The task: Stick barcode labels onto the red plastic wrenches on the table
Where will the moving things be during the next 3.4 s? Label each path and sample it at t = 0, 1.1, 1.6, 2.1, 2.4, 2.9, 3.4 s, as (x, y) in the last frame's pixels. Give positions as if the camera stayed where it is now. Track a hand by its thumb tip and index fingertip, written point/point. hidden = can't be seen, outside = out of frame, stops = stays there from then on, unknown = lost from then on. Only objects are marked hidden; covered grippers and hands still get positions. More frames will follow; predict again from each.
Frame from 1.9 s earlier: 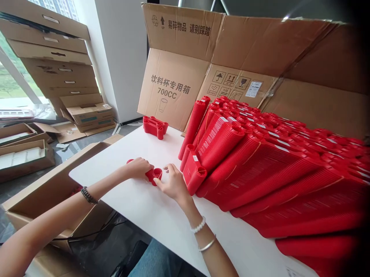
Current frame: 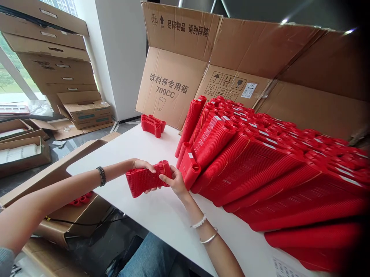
labeled stack of red plastic wrenches: (149, 178) (147, 189) (145, 207) (165, 210) (165, 204) (161, 197) (162, 195)
thin yellow rubber band: (165, 172) (160, 182) (161, 204) (182, 217) (181, 216) stops
left hand: (156, 174)/(153, 190) (156, 164)/(158, 204) (159, 180)/(155, 226) (159, 179)/(164, 212) (160, 183)/(160, 198) (164, 175)/(160, 182) (186, 153)/(188, 154)
right hand: (159, 174)/(160, 167) (156, 208)/(168, 168) (158, 222)/(160, 181) (185, 221)/(181, 203) (180, 217)/(172, 208) (173, 226)/(174, 206) (192, 184)/(199, 185)

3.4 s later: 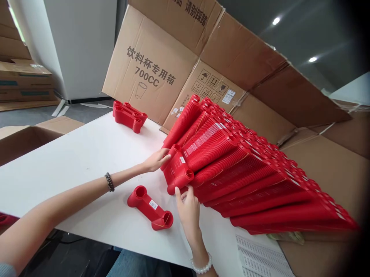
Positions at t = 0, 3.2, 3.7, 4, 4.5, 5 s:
thin yellow rubber band: (166, 219) hidden hidden hidden hidden (158, 217)
left hand: (172, 154)/(172, 153) (169, 164)/(168, 153) (117, 173)/(129, 174) (135, 193)/(135, 185) (138, 190)/(136, 190) (134, 184)/(137, 191)

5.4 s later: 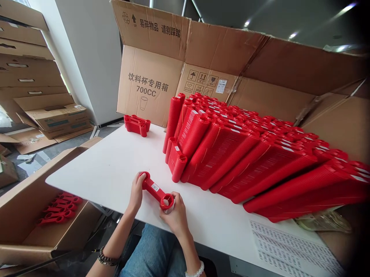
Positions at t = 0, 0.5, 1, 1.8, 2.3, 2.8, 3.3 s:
labeled stack of red plastic wrenches: (156, 192) (174, 148) (181, 141) (183, 145) stops
thin yellow rubber band: (166, 202) (184, 154) (188, 148) (190, 152) (191, 150) hidden hidden
left hand: (145, 173)/(147, 178) (161, 123)/(168, 134) (172, 120)/(181, 123) (173, 125)/(181, 129) (174, 125)/(179, 131) (175, 126)/(177, 131) (177, 129)/(177, 132)
right hand: (164, 208)/(169, 196) (178, 166)/(192, 152) (179, 158)/(196, 146) (181, 160)/(198, 150) (182, 161)/(201, 151) (183, 157)/(190, 142) (186, 162)/(195, 149)

